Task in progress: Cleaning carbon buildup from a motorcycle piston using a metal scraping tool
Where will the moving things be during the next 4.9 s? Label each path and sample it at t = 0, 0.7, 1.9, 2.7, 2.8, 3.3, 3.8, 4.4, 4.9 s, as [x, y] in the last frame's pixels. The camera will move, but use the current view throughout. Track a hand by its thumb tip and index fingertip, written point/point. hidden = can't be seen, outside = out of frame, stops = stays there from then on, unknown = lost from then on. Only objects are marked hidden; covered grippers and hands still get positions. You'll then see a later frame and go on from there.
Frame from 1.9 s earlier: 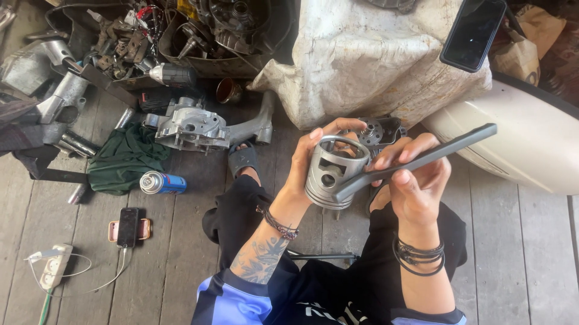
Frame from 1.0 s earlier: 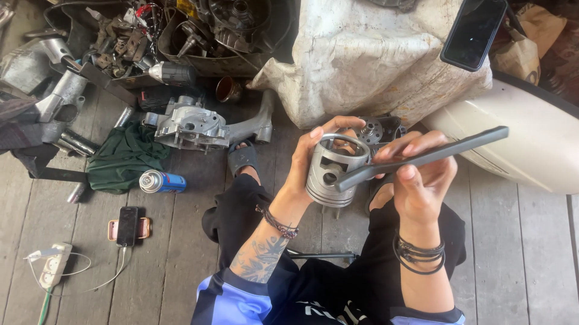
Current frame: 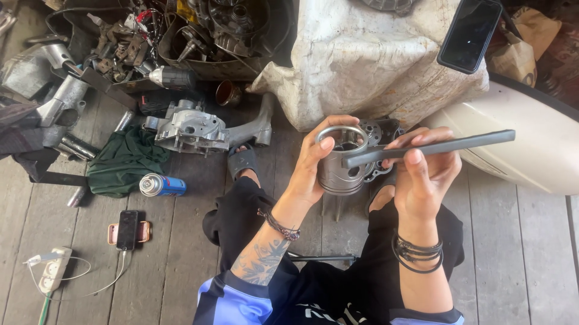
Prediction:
silver metal piston: [341, 162] [342, 160] [335, 163] [327, 161] [329, 163] [323, 152] [323, 151] [320, 152] [316, 150]
long dark gray scraping tool: [428, 149] [433, 156] [428, 151] [419, 152] [417, 157] [397, 166] [405, 162] [423, 151] [410, 156]
left hand: [329, 142]/[357, 123] [335, 147]/[358, 124] [308, 126]/[353, 119] [284, 129]/[344, 114] [289, 133]/[344, 112] [288, 121]/[330, 110] [283, 122]/[330, 108] [281, 123]/[326, 109] [277, 120]/[321, 108]
right hand: [413, 152]/[415, 145] [411, 157]/[415, 151] [413, 156]/[413, 150] [407, 157]/[405, 150] [401, 164]/[399, 156] [374, 171]/[377, 164] [379, 168]/[381, 161] [402, 156]/[403, 149] [388, 161]/[389, 154]

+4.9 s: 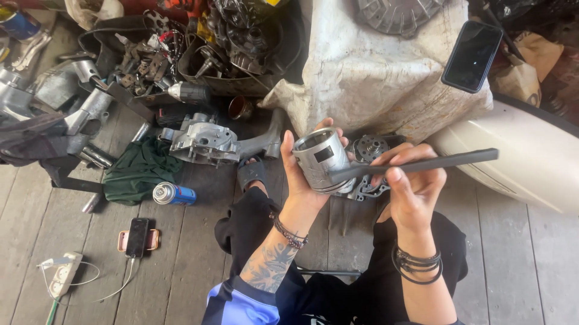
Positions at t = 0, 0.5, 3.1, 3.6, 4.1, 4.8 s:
silver metal piston: [324, 160] [326, 158] [298, 139] [294, 140] [288, 137] [327, 134]
long dark gray scraping tool: [413, 166] [399, 172] hidden hidden [297, 267] [435, 144]
left hand: [287, 131]/[330, 120] [292, 129]/[331, 119] [267, 120]/[296, 114] [264, 120]/[293, 114] [257, 124]/[290, 112] [305, 117]/[334, 112]
right hand: [392, 170]/[393, 164] [370, 177]/[372, 171] unknown

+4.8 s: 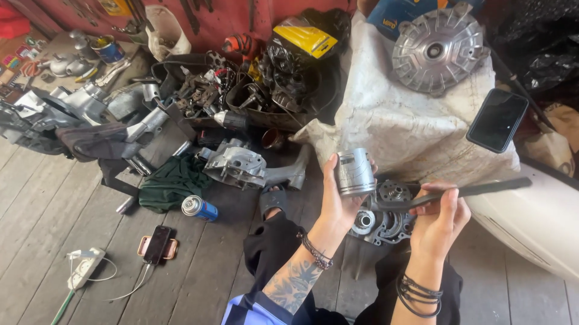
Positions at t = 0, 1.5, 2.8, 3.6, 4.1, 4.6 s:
silver metal piston: [354, 172] [369, 181] [372, 183] [373, 183] [386, 193] [372, 207]
long dark gray scraping tool: [454, 193] [455, 211] [454, 210] [448, 209] [453, 201] [432, 206]
left hand: [336, 154]/[362, 153] [351, 158]/[388, 164] [354, 161]/[385, 165] [355, 161]/[385, 164] [366, 165]/[397, 165] [354, 182]/[386, 178]
right hand: [453, 190]/[425, 190] [462, 207]/[444, 202] [460, 207]/[445, 207] [455, 206]/[441, 205] [471, 195]/[448, 198] [437, 198]/[428, 200]

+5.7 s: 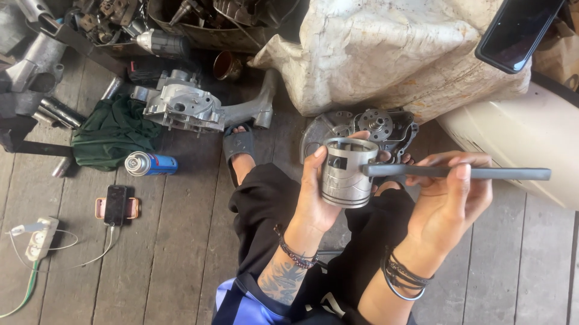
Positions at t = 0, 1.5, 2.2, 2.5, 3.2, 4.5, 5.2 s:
long dark gray scraping tool: [455, 172] [433, 177] [422, 178] [442, 173] [438, 170] [431, 175] [440, 174]
left hand: [324, 146]/[369, 134] [311, 148]/[358, 133] [318, 145]/[365, 129] stops
right hand: [465, 164]/[453, 165] [441, 172]/[430, 170] [426, 172]/[413, 172] [451, 170]/[435, 166] [452, 168]/[438, 164] [442, 168]/[426, 170] [453, 172]/[436, 165]

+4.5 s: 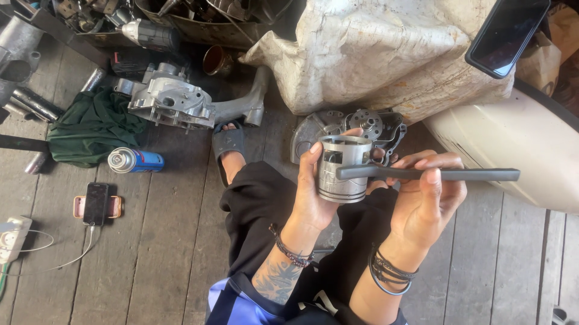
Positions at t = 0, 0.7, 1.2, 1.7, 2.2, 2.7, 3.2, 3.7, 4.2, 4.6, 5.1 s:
long dark gray scraping tool: [428, 174] [437, 174] [433, 177] [436, 175] [432, 177] [433, 176] [431, 176] [442, 176] stops
right hand: [439, 168]/[422, 170] [450, 172]/[433, 165] [443, 170]/[426, 174] [447, 169]/[428, 171] [441, 170]/[420, 176] [443, 168]/[419, 175] [440, 169]/[418, 175] [455, 169]/[433, 174] [454, 166]/[430, 172] [456, 168]/[434, 171] [452, 166]/[440, 174]

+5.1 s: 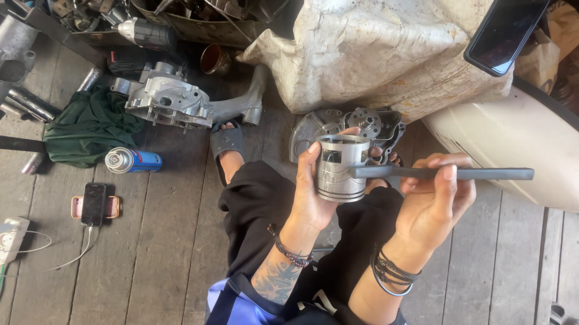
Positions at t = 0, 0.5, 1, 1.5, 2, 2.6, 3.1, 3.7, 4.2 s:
long dark gray scraping tool: [441, 173] [439, 174] [431, 175] [429, 176] [431, 176] [439, 175] stops
right hand: [450, 165]/[438, 173] [454, 168]/[432, 172] [439, 169]/[418, 173] [433, 171]/[416, 174] [438, 167]/[417, 173] [450, 168]/[428, 171] [447, 168]/[425, 170] [449, 167]/[427, 169] [435, 176]/[424, 173]

